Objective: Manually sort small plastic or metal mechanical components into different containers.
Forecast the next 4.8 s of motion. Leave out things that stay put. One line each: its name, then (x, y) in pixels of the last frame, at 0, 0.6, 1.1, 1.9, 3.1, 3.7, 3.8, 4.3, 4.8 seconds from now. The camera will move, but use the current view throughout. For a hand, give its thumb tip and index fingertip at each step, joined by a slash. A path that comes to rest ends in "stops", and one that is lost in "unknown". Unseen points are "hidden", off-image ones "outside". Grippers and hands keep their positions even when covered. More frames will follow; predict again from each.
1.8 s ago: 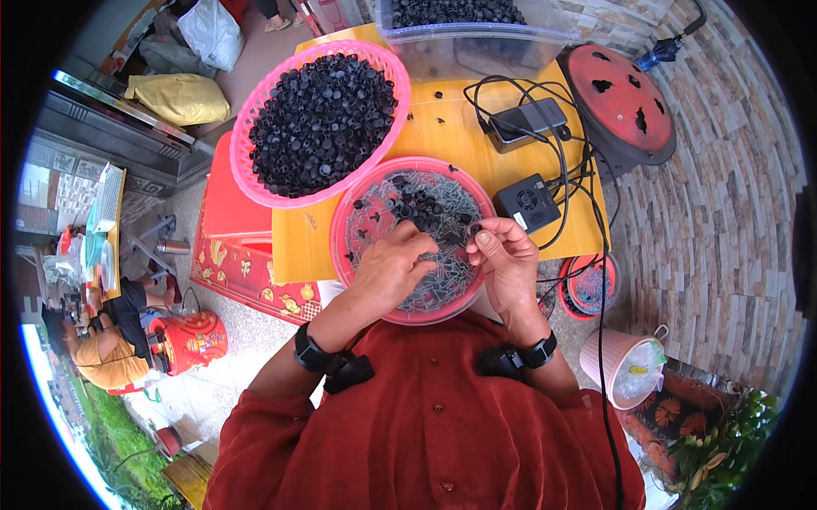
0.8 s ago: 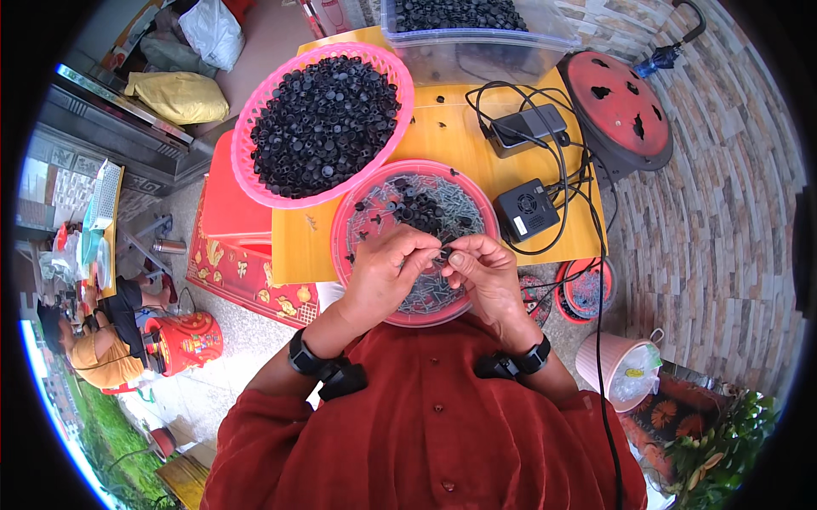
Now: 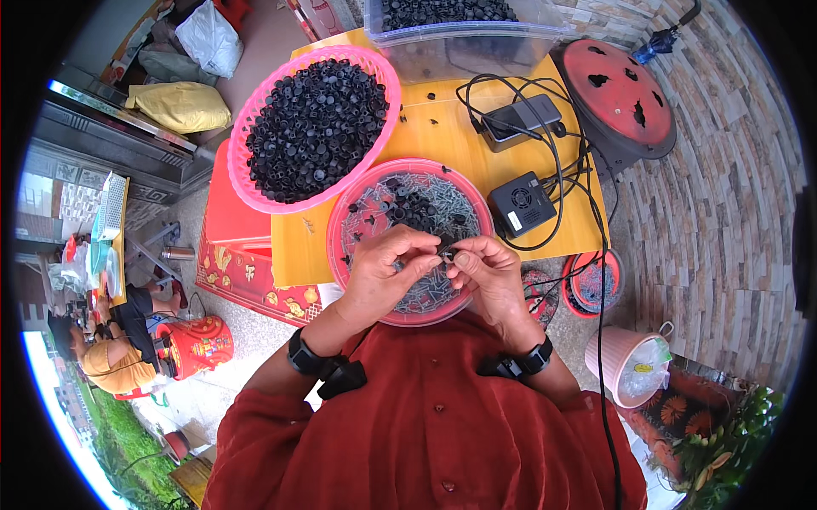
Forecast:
small black plastic insert: (448, 255) (464, 245) (442, 242) (436, 249) (427, 256) (424, 261) (423, 261) (426, 259) (378, 48)
round black plastic cap: hidden (398, 216) (411, 234) (429, 249) (423, 256) (423, 261) (422, 261) (425, 259) (376, 48)
thin metal pin: (446, 258) (463, 243) (441, 245) hidden hidden hidden hidden hidden hidden
left hand: (434, 259)/(435, 251) (399, 228)/(397, 206) (411, 245)/(411, 224) (424, 258)/(429, 240) (414, 255)/(420, 241) (416, 264)/(423, 254) (414, 262)/(422, 254) (416, 257)/(422, 252) (364, 52)/(369, 46)
right hand: (458, 254)/(457, 247) (478, 243)/(471, 238) (444, 254)/(447, 238) (442, 258)/(444, 246) (436, 264)/(439, 255) (431, 265)/(433, 260) (428, 263)/(432, 248) (424, 265)/(422, 244) (424, 272)/(421, 266)

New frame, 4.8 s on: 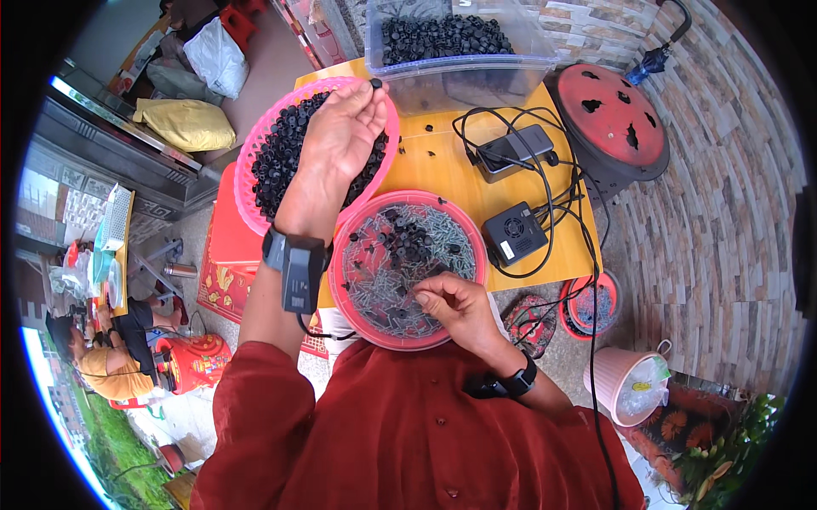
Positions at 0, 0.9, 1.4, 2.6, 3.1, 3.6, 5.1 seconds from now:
small black plastic insert: hidden hidden hidden (401, 268) (421, 281) (422, 295) (424, 276)
left hand: (364, 88)/(369, 82) (389, 233)/(391, 221) (384, 227)/(386, 215) (403, 277)/(403, 262) (414, 287)/(420, 272) (417, 303)/(421, 286) (413, 282)/(415, 262)
right hand: (419, 298)/(418, 293) (433, 286)/(433, 281) (436, 291)/(440, 288) (439, 282)/(437, 276) (437, 287)/(439, 282) (432, 299)/(432, 296) (436, 285)/(438, 272)

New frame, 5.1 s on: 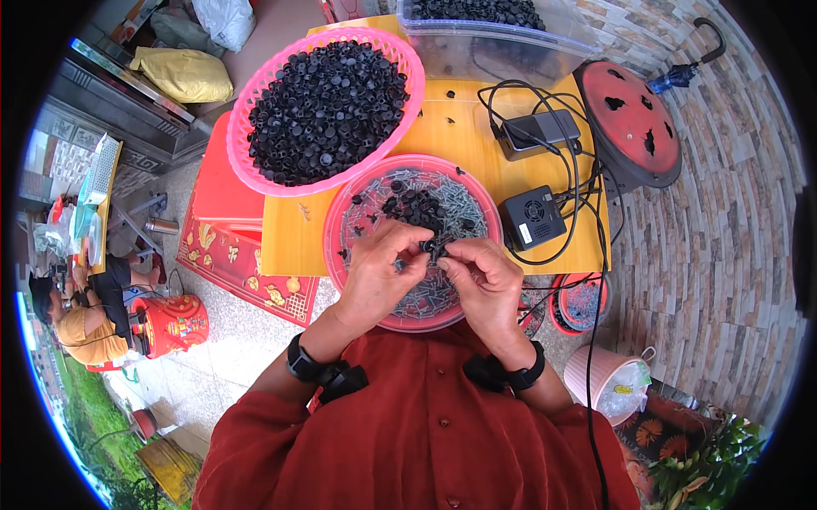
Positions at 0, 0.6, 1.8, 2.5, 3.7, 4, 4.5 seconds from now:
small black plastic insert: (434, 251) (433, 255) (435, 261) (433, 278) hidden hidden hidden
round black plastic cap: (428, 246) (430, 255) (435, 261) (433, 278) hidden hidden hidden
left hand: (421, 256)/(426, 235) (422, 261)/(433, 242) (423, 265)/(435, 250) (426, 272)/(442, 265) outside outside (381, 238)/(374, 227)
right hand: (446, 263)/(451, 249) (442, 265)/(445, 256) (450, 267)/(445, 240) (436, 281)/(438, 259) (440, 279)/(437, 274) (442, 265)/(439, 262) (435, 276)/(439, 265)

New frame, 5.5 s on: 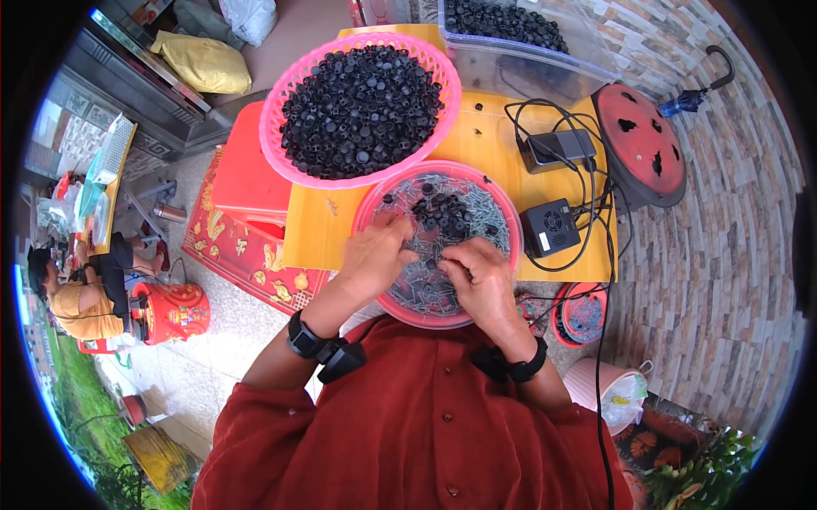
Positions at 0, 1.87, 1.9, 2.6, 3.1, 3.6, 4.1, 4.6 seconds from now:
small black plastic insert: hidden hidden hidden (453, 228) (459, 253) (462, 243) (433, 215) (423, 205)
thin metal pin: hidden (464, 246) (465, 245) (481, 243) (461, 255) (463, 243) (431, 215) hidden
left hand: (409, 249)/(401, 242) (431, 231)/(444, 231) (432, 231)/(444, 231) (449, 237)/(453, 220) (451, 255)/(463, 241) (459, 254)/(466, 239) (434, 230)/(440, 212) (428, 211)/(430, 198)
right hand: (446, 265)/(449, 257) (473, 248)/(472, 244) (473, 248)/(472, 244) (485, 251)/(484, 241) (465, 262)/(465, 258) (483, 250)/(473, 238) (486, 243)/(489, 222) (471, 233)/(472, 214)

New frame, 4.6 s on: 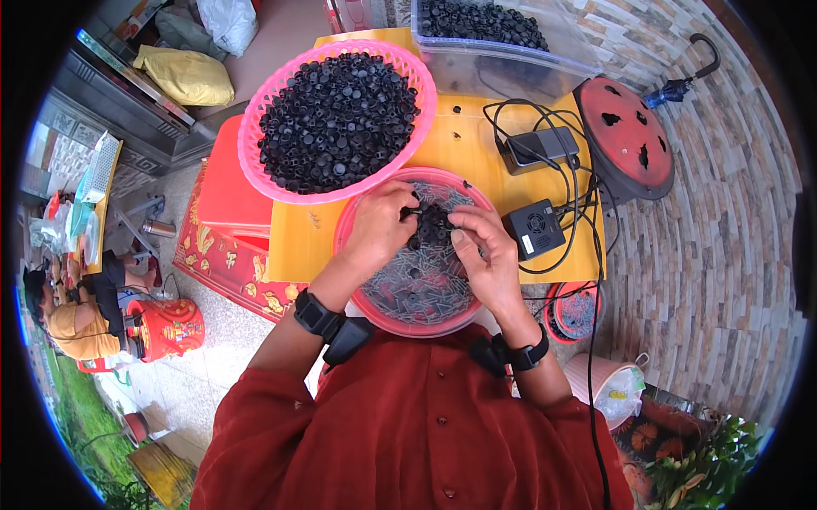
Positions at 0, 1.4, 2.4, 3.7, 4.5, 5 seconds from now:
round black plastic cap: hidden hidden (444, 250) (445, 259) (447, 261) (443, 272)
small black plastic insert: (406, 213) (450, 256) (451, 249) (450, 259) (451, 261) (445, 272)
left hand: (411, 218)/(412, 205) (440, 257)/(435, 240) (442, 262)/(435, 254) (441, 272)/(442, 248) (440, 271)/(449, 251) (434, 280)/(440, 260)
right hand: (454, 239)/(454, 220) (465, 258)/(460, 245) (463, 253)/(465, 237) (462, 269)/(465, 258) (460, 270)/(463, 263) (450, 282)/(456, 277)

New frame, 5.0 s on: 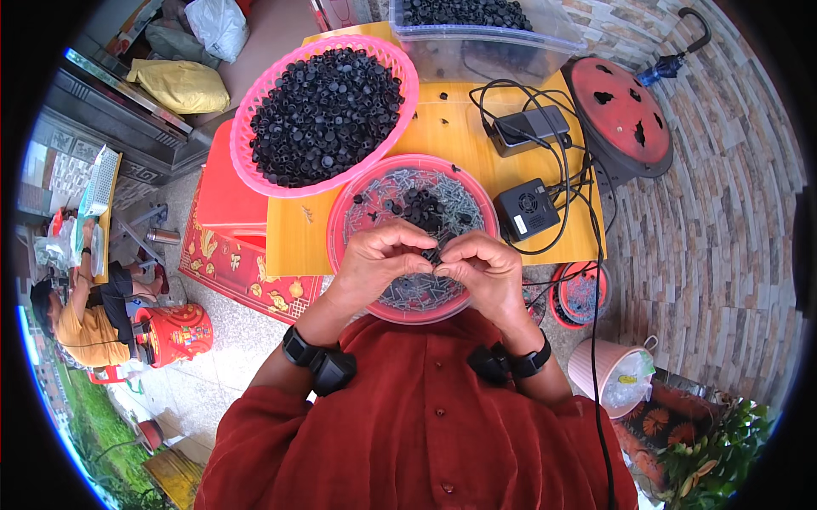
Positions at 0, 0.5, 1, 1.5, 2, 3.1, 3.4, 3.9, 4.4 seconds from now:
round black plastic cap: (433, 256) (429, 262) (429, 269) (426, 280) (418, 281) (434, 272) (434, 274) (439, 267) (443, 264)
small black plastic insert: (435, 256) (432, 262) (432, 269) (428, 280) (419, 281) (435, 272) (436, 274) (440, 267) (446, 264)
left hand: (425, 265)/(430, 245) (419, 264)/(429, 248) (421, 271)/(430, 257) (421, 280)/(430, 271) (416, 282)/(420, 275) (429, 274)/(432, 262) (434, 278)/(435, 264) (432, 272)/(442, 251) (424, 263)/(437, 247)
right hand: (440, 266)/(446, 261) (435, 270)/(441, 265) (436, 271)/(442, 264) (434, 278)/(442, 264) (425, 284)/(426, 269) (432, 282)/(430, 256) (437, 285)/(442, 257) (446, 281)/(452, 268) (455, 277)/(459, 264)

